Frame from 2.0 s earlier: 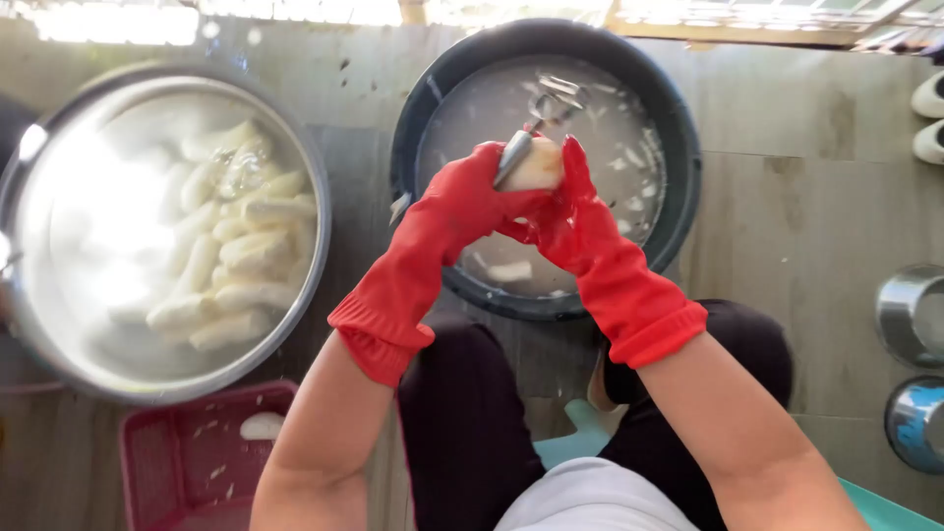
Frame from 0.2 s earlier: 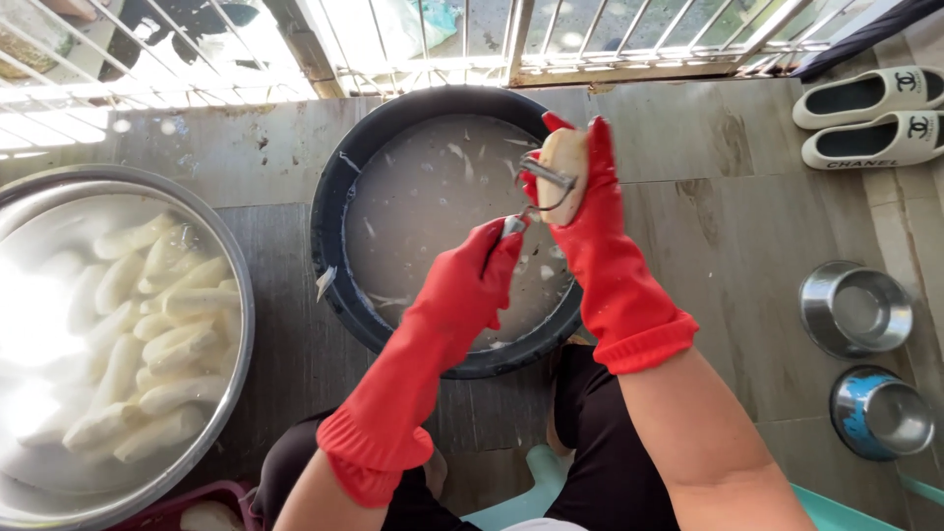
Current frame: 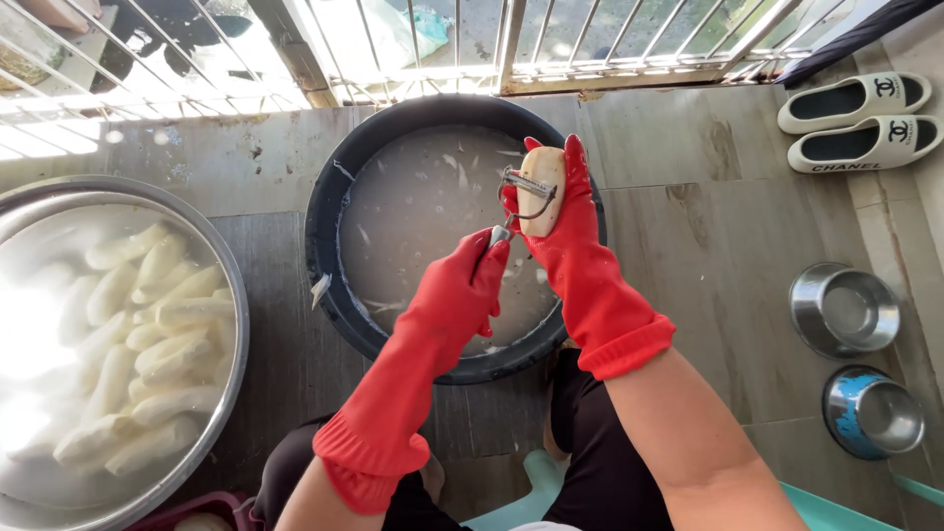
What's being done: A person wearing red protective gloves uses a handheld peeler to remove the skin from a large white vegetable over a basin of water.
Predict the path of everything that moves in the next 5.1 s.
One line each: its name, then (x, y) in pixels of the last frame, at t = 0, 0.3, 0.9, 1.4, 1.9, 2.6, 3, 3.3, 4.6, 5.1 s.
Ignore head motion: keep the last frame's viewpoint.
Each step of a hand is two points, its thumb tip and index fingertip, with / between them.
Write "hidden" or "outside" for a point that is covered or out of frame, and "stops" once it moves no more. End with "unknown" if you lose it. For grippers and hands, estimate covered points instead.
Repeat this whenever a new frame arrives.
metal Y-shaped peeler: (512, 218) (505, 240) (535, 246) (530, 213) (508, 193) (513, 244) (446, 212) (437, 304) (446, 229) (469, 261)
white root vegetable: (540, 192) (587, 167) (590, 161) (559, 170) (538, 178) (572, 164) (526, 189) (513, 244) (486, 243) (498, 260)
left hand: (499, 247)/(503, 240) (509, 256)/(507, 247) (525, 268)/(526, 258) (521, 249)/(519, 223) (492, 231)/(498, 207) (504, 268)/(504, 243) (447, 245)/(448, 238) (441, 312)/(437, 304) (444, 207)/(423, 239) (471, 220)/(451, 242)
right hand: (569, 147)/(531, 149) (637, 129)/(588, 126) (627, 122)/(581, 113) (593, 131)/(554, 117) (555, 137)/(529, 132) (607, 122)/(559, 115) (513, 172)/(524, 144) (499, 211)/(508, 209) (480, 208)/(462, 225) (498, 221)/(476, 234)

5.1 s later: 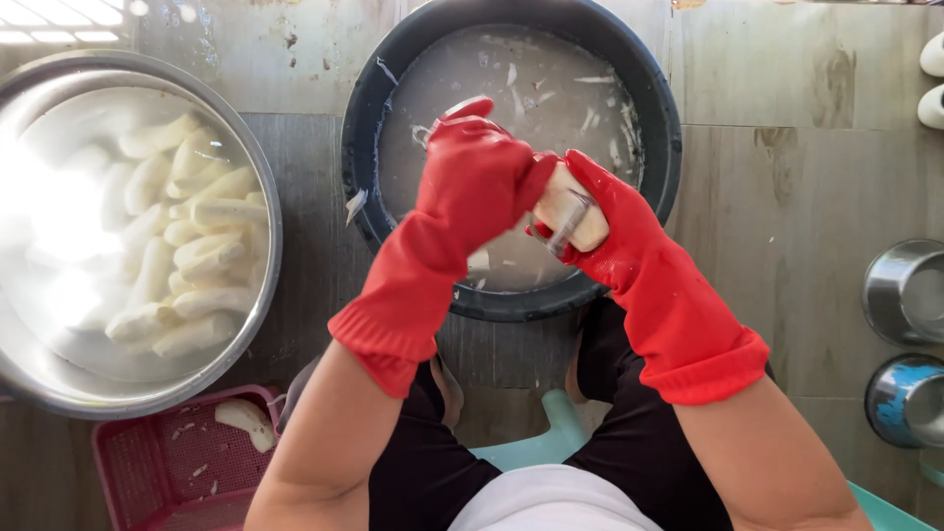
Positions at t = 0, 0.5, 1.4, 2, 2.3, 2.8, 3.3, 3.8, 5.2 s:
metal Y-shaped peeler: (540, 207) (543, 212) (546, 201) (513, 163) (551, 195) (541, 187) (543, 189) (558, 201) (493, 142)
left hand: (550, 157)/(520, 181) (553, 153)/(512, 190) (550, 133)/(511, 175) (519, 110)/(490, 156) (558, 134)/(518, 174) (547, 128)/(508, 165) (550, 129)/(509, 171) (564, 146)/(529, 176) (488, 90)/(459, 140)

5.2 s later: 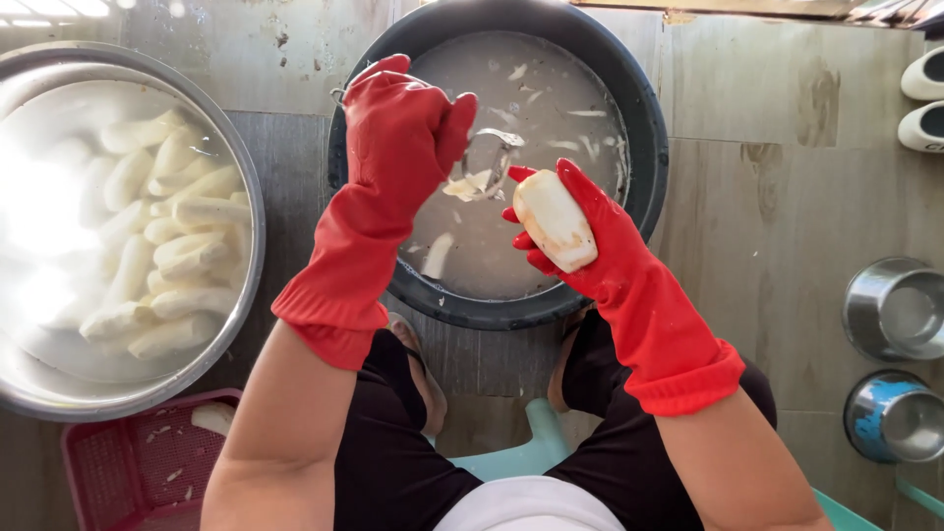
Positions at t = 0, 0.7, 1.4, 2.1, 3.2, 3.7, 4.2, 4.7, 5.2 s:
metal Y-shaped peeler: (472, 153) (467, 157) (515, 196) (530, 223) (463, 166) (482, 198) (474, 183) (478, 183) (506, 208)
white root vegetable: (555, 220) (550, 219) (548, 216) (556, 226) (552, 227) (542, 229) (537, 219) stops
left hand: (467, 101)/(438, 150) (470, 106)/(442, 157) (519, 137)/(479, 178) (536, 157)/(498, 190) (473, 109)/(436, 154) (489, 122)/(455, 170) (487, 121)/(442, 169) (488, 127)/(448, 167) (506, 139)/(464, 176)
right hand: (560, 163)/(513, 183) (560, 167)/(520, 168) (558, 162)/(525, 170) (558, 161)/(537, 175) (562, 171)/(510, 182) (520, 224)/(512, 190) (511, 252)/(508, 199) (516, 249)/(521, 187) (541, 253)/(527, 182)

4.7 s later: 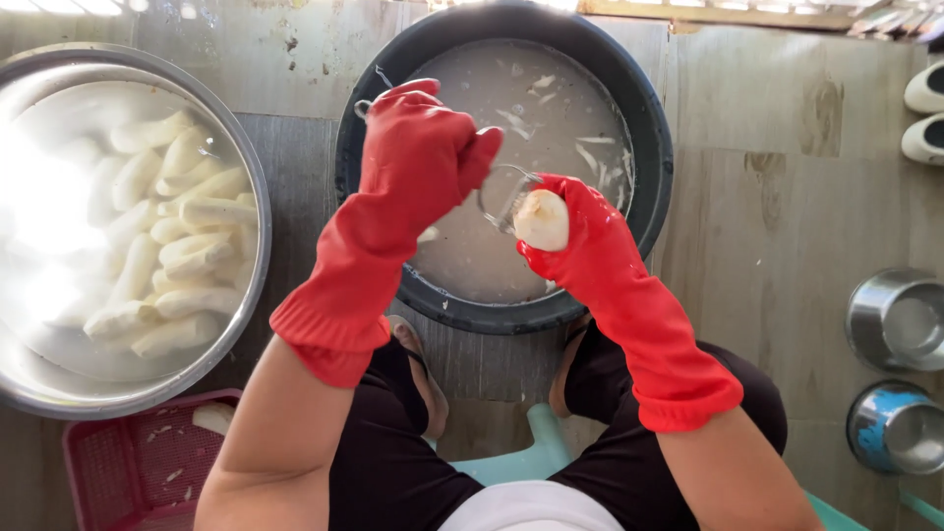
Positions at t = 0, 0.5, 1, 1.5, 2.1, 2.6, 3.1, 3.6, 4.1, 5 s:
metal Y-shaped peeler: (484, 189) (511, 214) (510, 212) (500, 206) (516, 215) (510, 215) (473, 192) (483, 166) (561, 162) (554, 201)
white root vegetable: (541, 220) (542, 225) (551, 224) (551, 220) (544, 220) (541, 227) (554, 234) (620, 173) (595, 188) (629, 164)
left hand: (495, 133)/(455, 173) (512, 146)/(471, 181) (515, 146)/(474, 187) (510, 146)/(472, 187) (525, 150)/(480, 194) (515, 159)/(485, 185) (476, 148)/(460, 176) (468, 158)/(473, 183) (551, 172)/(542, 189) (559, 215)/(538, 235)
right hand: (520, 254)/(527, 193) (545, 258)/(533, 188) (541, 251)/(540, 187) (535, 242)/(540, 184) (552, 244)/(549, 196) (532, 211)/(541, 197) (537, 218)/(566, 179) (566, 194)/(619, 116) (647, 141)/(596, 129) (700, 132)/(667, 105)

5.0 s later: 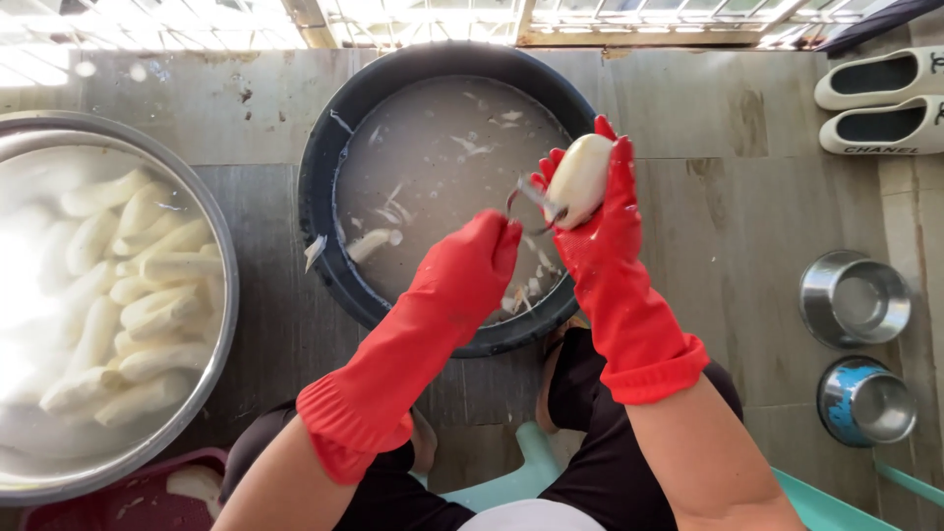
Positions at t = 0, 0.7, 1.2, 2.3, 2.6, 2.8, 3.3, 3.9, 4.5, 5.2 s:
metal Y-shaped peeler: (513, 220) (531, 205) (520, 204) (500, 221) (522, 225) (503, 210) (498, 216) (530, 222) (509, 209) (517, 202)
white root vegetable: (578, 180) (563, 178) (546, 182) (583, 180) (580, 184) (578, 180) (581, 183) (566, 191) (589, 174) (552, 178)
left hand: (519, 233)/(502, 253) (521, 210)/(525, 223) (515, 214)/(510, 233) (499, 227)/(497, 248) (520, 228)/(513, 245) (505, 216)/(503, 235) (496, 225)/(494, 245) (526, 226)/(521, 247) (511, 221)/(502, 240) (515, 212)/(515, 198)
right hand: (636, 146)/(605, 124) (597, 145)/(565, 136) (598, 144)/(567, 130) (624, 136)/(604, 129) (610, 144)/(602, 141) (604, 140)/(604, 140) (605, 143)/(603, 145) (609, 149)/(579, 139) (648, 134)/(611, 127) (590, 149)/(559, 137)

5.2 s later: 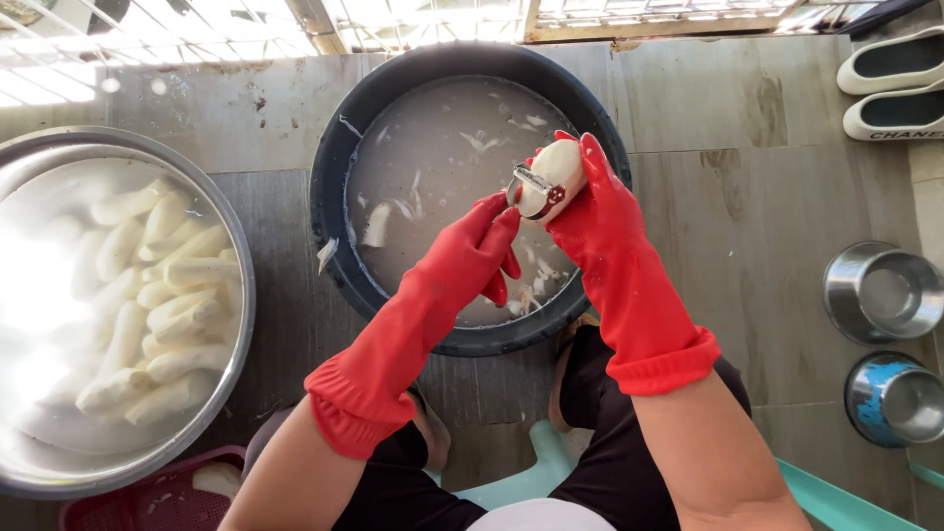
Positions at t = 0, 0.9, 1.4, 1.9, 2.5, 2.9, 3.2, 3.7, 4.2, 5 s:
metal Y-shaped peeler: (515, 205) (504, 229) (500, 237) (501, 229) (496, 224) (487, 220) (531, 224) (513, 227) (413, 271) (496, 234)
white root vegetable: (552, 180) (592, 174) (584, 169) (577, 172) (588, 177) (592, 182) (573, 189) (568, 195) (569, 194) (524, 239)
left hand: (512, 216)/(514, 201) (502, 229)/(506, 250) (498, 235)/(497, 263) (501, 241)/(496, 252) (493, 239)/(493, 241) (481, 238)/(480, 234) (510, 248)/(503, 247) (503, 241)/(495, 246) (438, 293)/(426, 278) (493, 199)/(457, 233)
right hand: (589, 150)/(558, 138) (645, 123)/(603, 119) (631, 125)/(607, 117) (621, 138)/(600, 133) (629, 137)/(601, 141) (624, 144)/(605, 150) (611, 147)/(588, 153) (605, 158)/(600, 162) (607, 151)/(575, 142) (521, 187)/(502, 199)

